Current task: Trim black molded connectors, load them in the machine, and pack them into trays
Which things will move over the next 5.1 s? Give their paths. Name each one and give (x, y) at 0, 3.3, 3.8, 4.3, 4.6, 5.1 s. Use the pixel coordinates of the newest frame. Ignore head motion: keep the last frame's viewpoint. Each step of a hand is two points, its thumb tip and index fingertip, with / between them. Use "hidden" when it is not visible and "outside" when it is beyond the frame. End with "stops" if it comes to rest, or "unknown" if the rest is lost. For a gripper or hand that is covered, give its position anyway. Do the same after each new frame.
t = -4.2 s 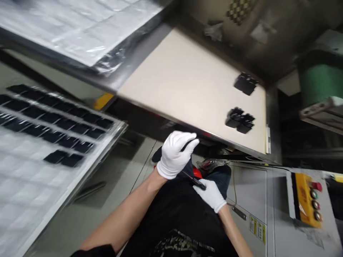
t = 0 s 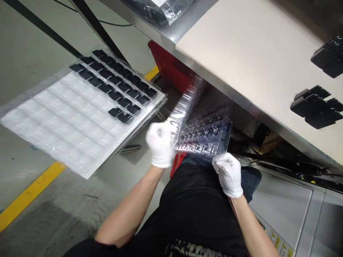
left hand: (172, 125)/(172, 133) (181, 150)/(178, 150) (186, 162)/(181, 162) (193, 160)/(190, 158) (194, 162)/(193, 160) (319, 95)/(292, 97)
right hand: (216, 163)/(217, 164) (225, 162)/(223, 161) (241, 171)/(236, 172) (235, 170)/(231, 171) (238, 169)/(233, 165) (243, 170)/(238, 166)

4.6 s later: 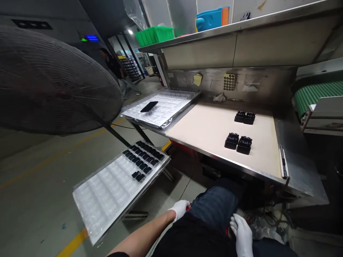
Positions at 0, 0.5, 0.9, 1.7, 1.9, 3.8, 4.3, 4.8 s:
left hand: (189, 215)/(188, 213) (206, 140)/(205, 142) (236, 116)/(230, 123) unknown
right hand: (235, 217)/(234, 216) (242, 219)/(240, 217) (253, 223)/(250, 224) outside outside unknown

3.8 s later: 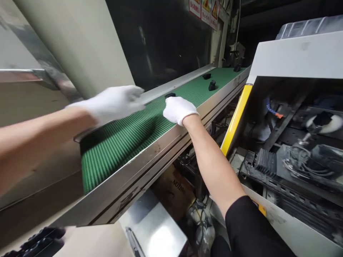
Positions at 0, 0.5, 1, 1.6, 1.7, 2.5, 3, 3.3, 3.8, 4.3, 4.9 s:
black molded connector: (170, 96) (172, 97) (151, 157) hidden hidden hidden hidden hidden hidden hidden hidden
black molded connector: hidden hidden (168, 121) hidden hidden hidden hidden outside hidden hidden hidden
left hand: (147, 105)/(142, 94) (170, 97)/(169, 99) unknown

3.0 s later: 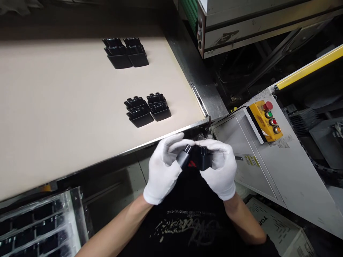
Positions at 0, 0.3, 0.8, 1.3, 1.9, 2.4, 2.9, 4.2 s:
black molded connector: (184, 157) (174, 162) (176, 163) (175, 172) (172, 178) (175, 167) hidden (110, 40)
black molded connector: (203, 158) (209, 145) (201, 164) (208, 176) (195, 196) (203, 177) (170, 71) (134, 44)
left hand: (193, 154)/(182, 138) (178, 138)/(186, 149) (192, 170)/(185, 156) (191, 175)/(188, 164) (186, 174)/(187, 167) (180, 172)/(181, 162) unknown
right hand: (198, 159)/(207, 149) (210, 142)/(201, 138) (200, 163)/(193, 159) (194, 184)/(191, 173) (186, 197)/(168, 179) (189, 191)/(189, 176) (162, 79)/(169, 72) (120, 25)/(124, 39)

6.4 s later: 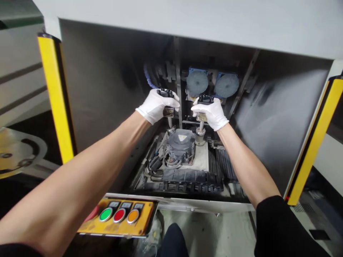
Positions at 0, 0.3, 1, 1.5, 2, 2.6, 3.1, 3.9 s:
black molded connector: (166, 94) (162, 94) (160, 93) (159, 91) (158, 92) (160, 89) hidden hidden
black molded connector: (206, 100) (205, 100) (205, 99) (204, 98) (204, 98) (213, 91) outside hidden
left hand: (180, 105)/(178, 100) (180, 104)/(177, 99) (179, 105)/(177, 100) (179, 106)/(177, 101) (180, 107)/(177, 100) (176, 90)/(171, 85) unknown
right hand: (191, 107)/(196, 105) (191, 105)/(196, 103) (192, 106)/(196, 104) (191, 108)/(196, 105) (190, 108)/(195, 104) (194, 97)/(199, 95) unknown

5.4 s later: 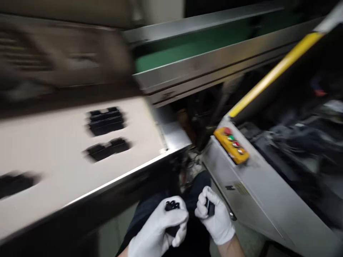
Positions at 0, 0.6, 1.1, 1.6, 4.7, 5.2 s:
black air blow gun: hidden hidden hidden hidden (187, 156) (138, 229)
black molded connector: (172, 216) outside (342, 98) (336, 105) hidden hidden
black molded connector: (211, 207) outside outside outside hidden hidden
left hand: (188, 209)/(179, 219) outside outside outside outside outside
right hand: (208, 191)/(209, 196) outside outside outside (172, 163)/(175, 159) (129, 240)/(148, 228)

